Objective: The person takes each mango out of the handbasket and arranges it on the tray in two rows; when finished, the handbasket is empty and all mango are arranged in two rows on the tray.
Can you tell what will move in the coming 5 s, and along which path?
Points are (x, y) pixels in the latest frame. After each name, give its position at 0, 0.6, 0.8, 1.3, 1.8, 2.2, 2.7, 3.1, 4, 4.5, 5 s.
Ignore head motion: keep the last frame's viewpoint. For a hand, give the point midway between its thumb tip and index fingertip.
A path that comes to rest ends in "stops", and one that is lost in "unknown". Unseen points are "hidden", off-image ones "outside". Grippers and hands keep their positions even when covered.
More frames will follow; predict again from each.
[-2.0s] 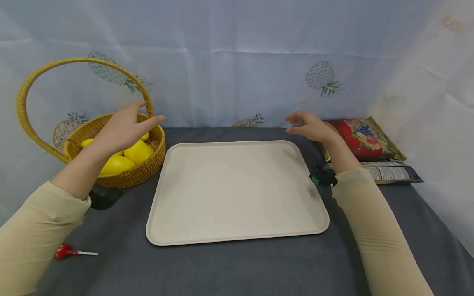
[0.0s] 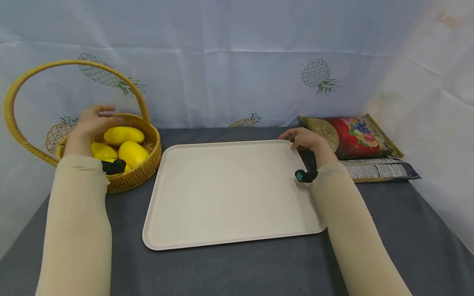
yellow mango: (124, 136) (124, 136) (124, 136) (129, 137) (131, 136) (131, 136) (126, 130) (145, 122) (205, 124) (228, 136) (247, 148)
left hand: (113, 109) (118, 123) (119, 124) (121, 129) (122, 131) (124, 132) (121, 126) (143, 119) (206, 118) (229, 129) (248, 142)

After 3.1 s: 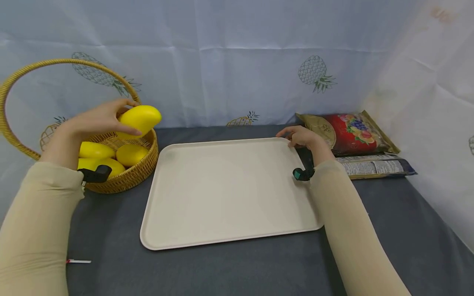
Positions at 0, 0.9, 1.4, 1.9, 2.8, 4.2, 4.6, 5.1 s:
yellow mango: (139, 121) (199, 122) (223, 135) (243, 146) (252, 148) (252, 151) stops
left hand: (139, 118) (202, 116) (226, 128) (245, 140) (253, 143) (252, 152) (250, 153) (240, 143)

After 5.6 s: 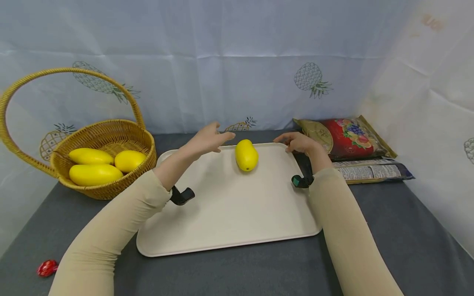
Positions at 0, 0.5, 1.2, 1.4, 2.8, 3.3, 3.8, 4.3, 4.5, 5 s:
left hand: (225, 128) (204, 115) (151, 97) (138, 96) (131, 143) (132, 151) (131, 157) (132, 162) stops

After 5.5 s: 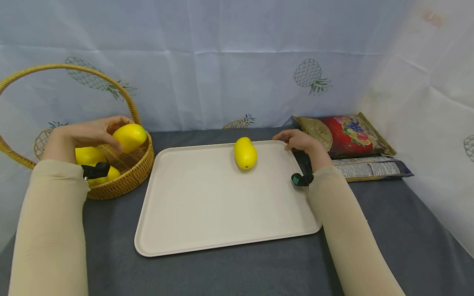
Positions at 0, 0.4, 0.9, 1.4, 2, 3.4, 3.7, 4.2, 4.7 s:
yellow mango: (129, 138) (145, 115) (166, 108) (189, 116) (208, 140) (217, 159) stops
left hand: (127, 138) (143, 111) (169, 103) (191, 109) (208, 136) (219, 158) (218, 158) (210, 153) (200, 133)

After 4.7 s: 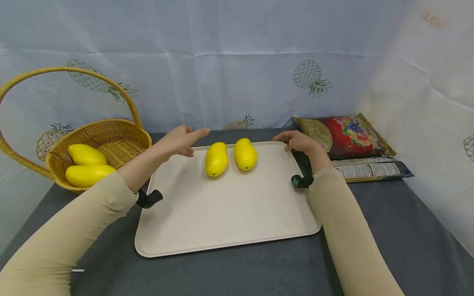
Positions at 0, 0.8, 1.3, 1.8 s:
left hand: (200, 134) (150, 99) (110, 97) unknown

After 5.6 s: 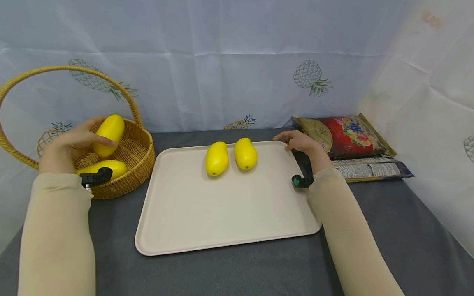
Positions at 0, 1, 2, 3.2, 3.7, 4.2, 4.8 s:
yellow mango: (108, 136) (158, 117) (229, 156) (257, 195) (261, 200) (259, 198) (254, 198)
left hand: (106, 127) (156, 110) (229, 153) (259, 189) (259, 197) (255, 197) (244, 194)

